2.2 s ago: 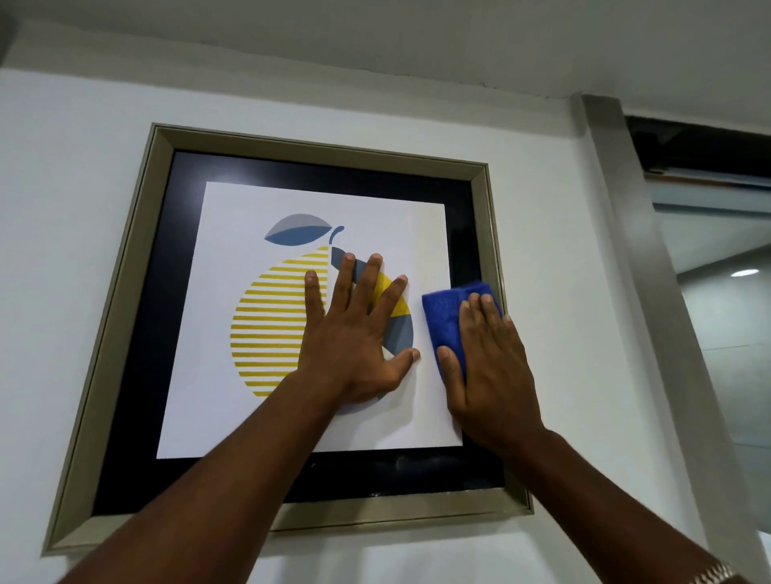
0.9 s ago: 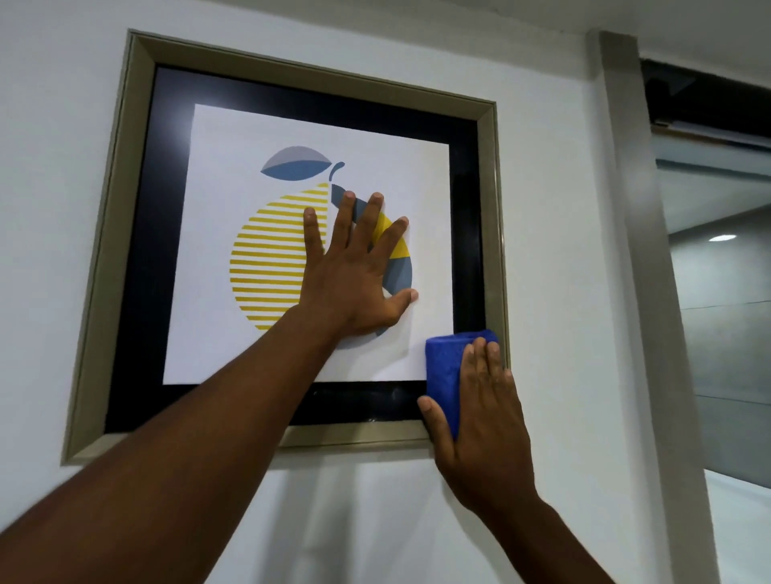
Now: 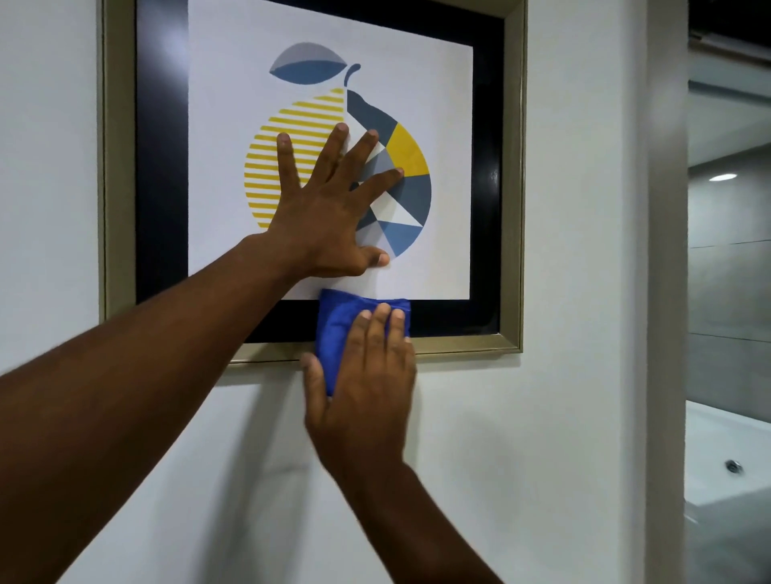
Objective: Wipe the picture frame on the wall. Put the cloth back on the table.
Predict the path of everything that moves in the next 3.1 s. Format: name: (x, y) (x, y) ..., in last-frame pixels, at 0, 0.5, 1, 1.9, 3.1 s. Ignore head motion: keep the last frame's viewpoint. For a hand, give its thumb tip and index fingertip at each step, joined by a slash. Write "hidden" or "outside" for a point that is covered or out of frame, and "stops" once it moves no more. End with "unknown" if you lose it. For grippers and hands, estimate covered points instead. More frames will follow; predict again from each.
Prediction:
folded blue cloth: (359, 343) (386, 357) (407, 355) (475, 352) outside
left hand: (386, 256)/(395, 166) (388, 256)/(393, 167) (389, 256)/(394, 168) (466, 345)/(454, 306) outside
right hand: (314, 354)/(370, 319) (372, 393)/(407, 327) (350, 385)/(415, 322) (486, 385)/(494, 324) outside

